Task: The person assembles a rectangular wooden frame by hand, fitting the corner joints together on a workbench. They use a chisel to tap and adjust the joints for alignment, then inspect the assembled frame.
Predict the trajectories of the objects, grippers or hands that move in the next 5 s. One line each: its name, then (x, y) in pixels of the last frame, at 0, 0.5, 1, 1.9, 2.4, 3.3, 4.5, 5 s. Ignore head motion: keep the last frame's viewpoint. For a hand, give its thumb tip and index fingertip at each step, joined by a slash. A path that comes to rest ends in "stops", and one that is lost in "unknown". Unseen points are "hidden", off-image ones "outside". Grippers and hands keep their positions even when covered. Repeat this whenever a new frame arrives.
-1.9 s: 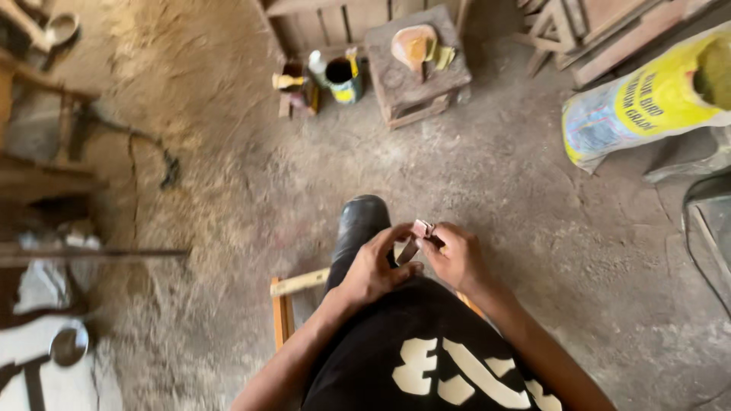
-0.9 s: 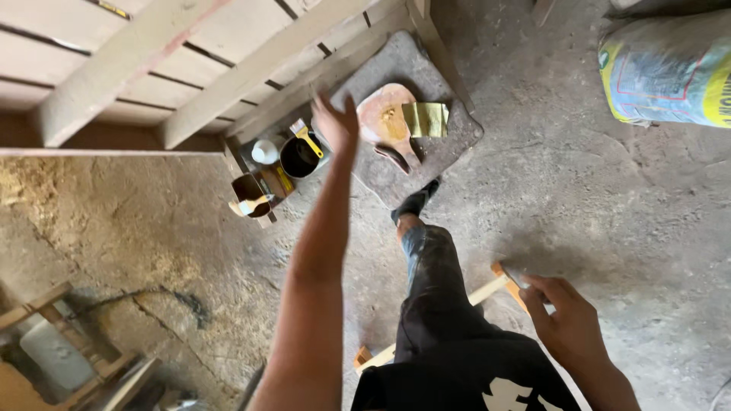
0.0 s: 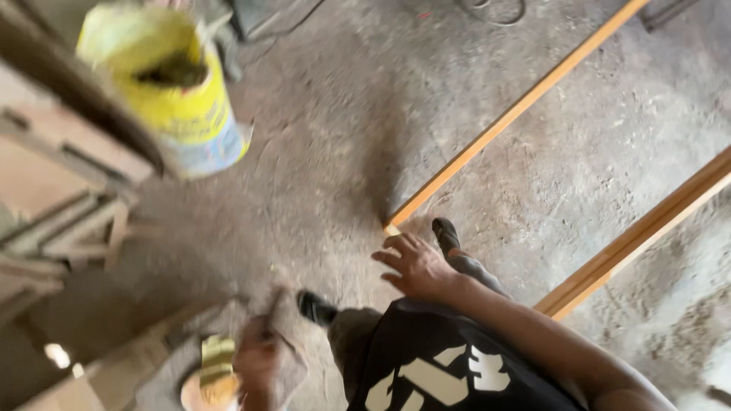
wooden-handled chisel: (274, 308) (558, 178) (715, 100) outside outside outside outside outside
left hand: (308, 324)/(296, 309) (549, 198)/(535, 188) (678, 82)/(670, 86) outside outside outside outside outside
right hand: (384, 278)/(375, 256) (579, 184)/(579, 171) outside outside outside outside outside outside

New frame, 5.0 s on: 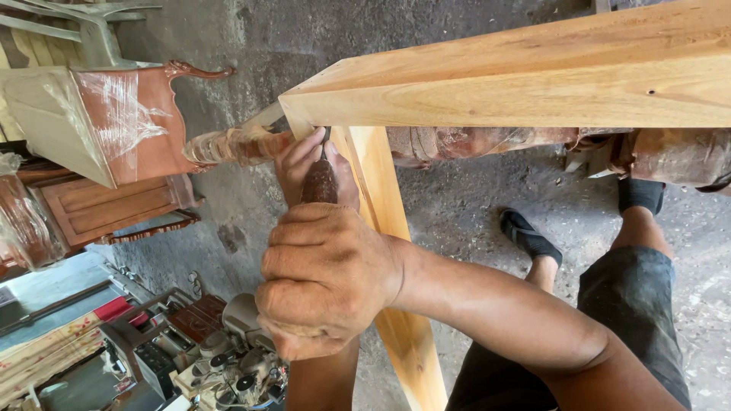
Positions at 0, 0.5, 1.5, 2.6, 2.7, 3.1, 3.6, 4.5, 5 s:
wooden-handled chisel: (320, 183) (321, 169) (325, 178) (325, 179) (325, 168) (327, 174) (328, 174) (329, 178) (329, 171)
left hand: (333, 144)/(321, 141) (335, 136)/(324, 138) (334, 143)/(323, 145) (334, 141)/(323, 138) (334, 143)/(323, 142) (337, 142)/(327, 143) (342, 132)/(332, 132) (336, 150)/(329, 151) (336, 139)/(328, 140)
right hand: (264, 318)/(278, 297) (256, 310)/(266, 280) (268, 341)/(285, 300) (273, 314)/(296, 285) (267, 314)/(286, 287) (286, 320)/(301, 289) (285, 310)/(300, 282) (295, 334)/(304, 295) (289, 320)/(306, 283)

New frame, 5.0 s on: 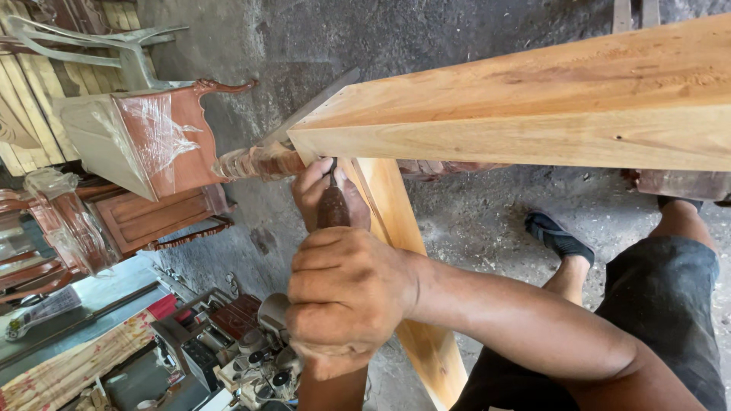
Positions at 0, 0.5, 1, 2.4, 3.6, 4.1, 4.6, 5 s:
wooden-handled chisel: (332, 208) (332, 203) (333, 203) (316, 226) (530, 358) (652, 310) (388, 212) (382, 226)
left hand: (341, 171)/(334, 173) (341, 171)/(334, 172) (339, 167)/(335, 169) (339, 221)/(332, 219) (492, 303)/(491, 309) (403, 165)/(354, 145) (295, 200)/(272, 198) (288, 205)/(273, 194)
right hand: (296, 352)/(311, 318) (300, 339)/(316, 312) (314, 342)/(317, 314) (283, 353)/(289, 331) outside (675, 391)/outside (431, 242)/(383, 203) (429, 249)/(376, 221)

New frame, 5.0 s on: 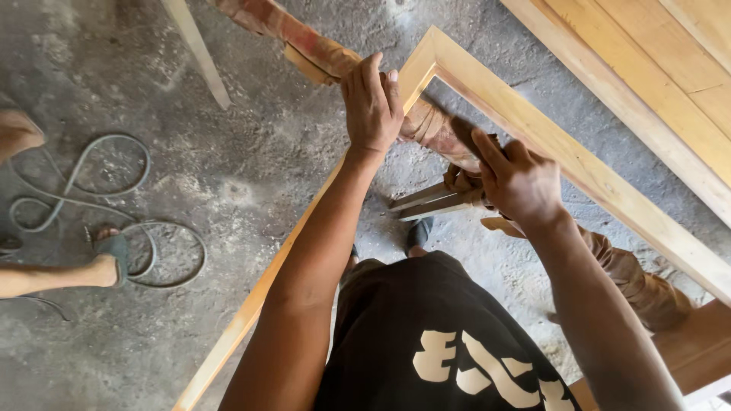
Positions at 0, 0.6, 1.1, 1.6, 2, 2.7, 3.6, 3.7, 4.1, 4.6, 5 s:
wooden-handled chisel: (466, 132) (474, 145) (473, 213) outside outside outside outside outside outside outside outside
left hand: (391, 67)/(377, 47) (403, 153)/(394, 134) (341, 315)/(336, 334) outside outside outside outside outside outside outside outside
right hand: (484, 160)/(481, 126) (473, 171)/(493, 136) (474, 226)/(475, 196) outside/(408, 390) outside outside outside outside outside outside outside

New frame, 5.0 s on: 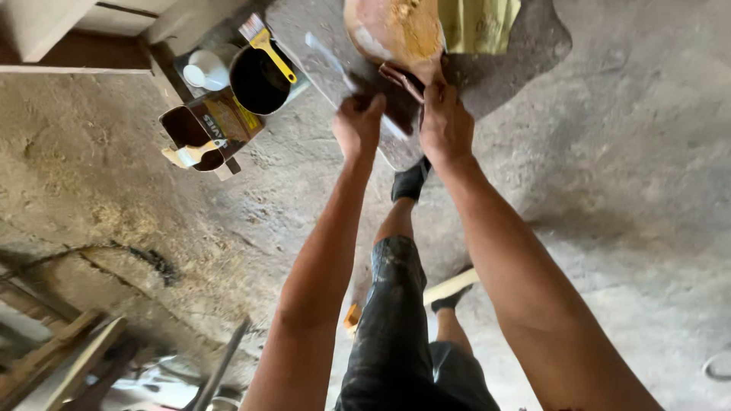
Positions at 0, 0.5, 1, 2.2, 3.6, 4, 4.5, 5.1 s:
wooden-handled chisel: (361, 91) (406, 76) hidden hidden hidden hidden hidden hidden
folded reddish sandpaper: (404, 82) (622, 289) outside outside outside outside outside outside
left hand: (381, 98)/(368, 101) (454, 171)/(435, 145) outside outside outside outside outside outside
right hand: (422, 109)/(431, 89) (635, 318)/(645, 314) outside outside outside outside outside outside

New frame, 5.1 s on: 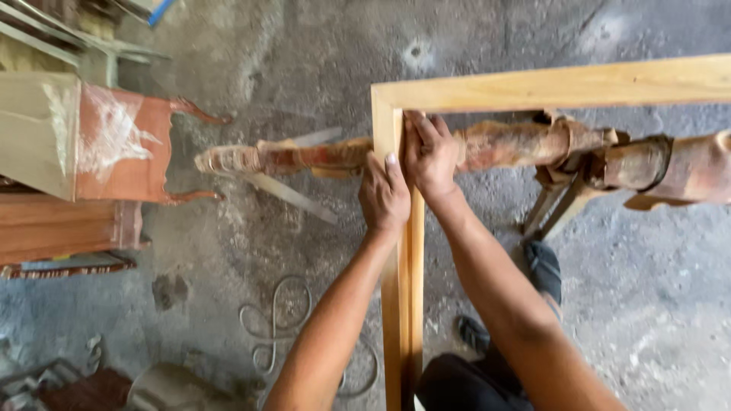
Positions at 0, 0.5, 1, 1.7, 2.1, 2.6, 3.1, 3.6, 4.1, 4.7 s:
folded reddish sandpaper: (407, 126) (404, 120) (401, 127) (406, 126) (409, 126) (411, 124) (413, 122) (418, 116) (424, 126) (404, 117)
right hand: (405, 123)/(401, 111) (408, 125)/(408, 109) (403, 124)/(404, 110) (419, 131)/(409, 100) (413, 131)/(406, 111) (415, 167)/(406, 162) (414, 135)/(419, 119) (432, 118)/(430, 114) (421, 138)/(423, 124) (408, 114)/(409, 104)

